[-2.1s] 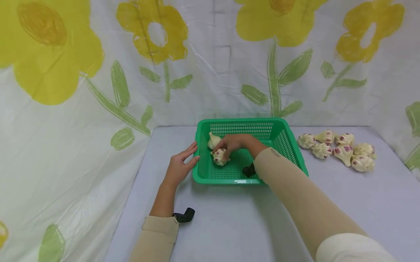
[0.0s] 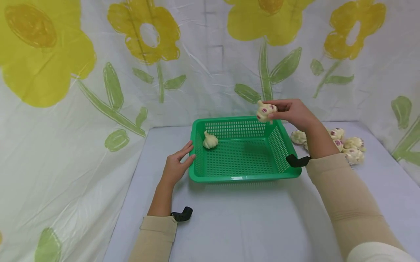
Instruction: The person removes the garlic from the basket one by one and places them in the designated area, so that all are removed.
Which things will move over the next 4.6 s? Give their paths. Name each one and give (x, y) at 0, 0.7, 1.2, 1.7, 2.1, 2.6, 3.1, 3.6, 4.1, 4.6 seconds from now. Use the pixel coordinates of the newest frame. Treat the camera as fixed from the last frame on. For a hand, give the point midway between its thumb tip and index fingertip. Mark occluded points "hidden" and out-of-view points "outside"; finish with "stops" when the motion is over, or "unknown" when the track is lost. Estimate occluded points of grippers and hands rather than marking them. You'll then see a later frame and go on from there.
white garlic bulb with purple marks: (266, 112) (320, 130) (329, 150) (328, 158) stops
right hand: (264, 109) (317, 129) (327, 148) (326, 154) (324, 153) (324, 153) (326, 154) (326, 154) (325, 153) (326, 150)

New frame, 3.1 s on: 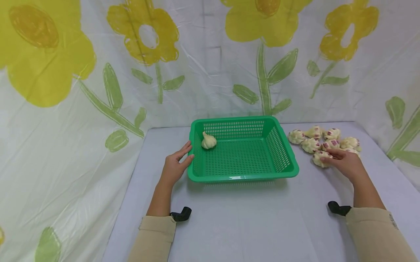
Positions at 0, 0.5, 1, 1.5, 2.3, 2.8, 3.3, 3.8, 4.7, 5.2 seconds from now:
right hand: (322, 154) (323, 153) (322, 152) (322, 149) (294, 134) (254, 126) (220, 137) (204, 141) stops

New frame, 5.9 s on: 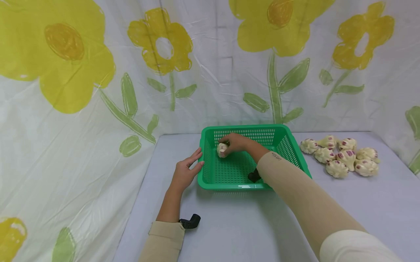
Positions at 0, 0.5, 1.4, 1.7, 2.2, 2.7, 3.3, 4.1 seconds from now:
white garlic bulb with purple marks: (223, 150) (224, 150) (221, 145) (222, 139) (230, 129) (244, 121) (289, 119) (350, 147)
right hand: (218, 148) (219, 149) (218, 143) (219, 137) (227, 127) (242, 120) (288, 117) (348, 145)

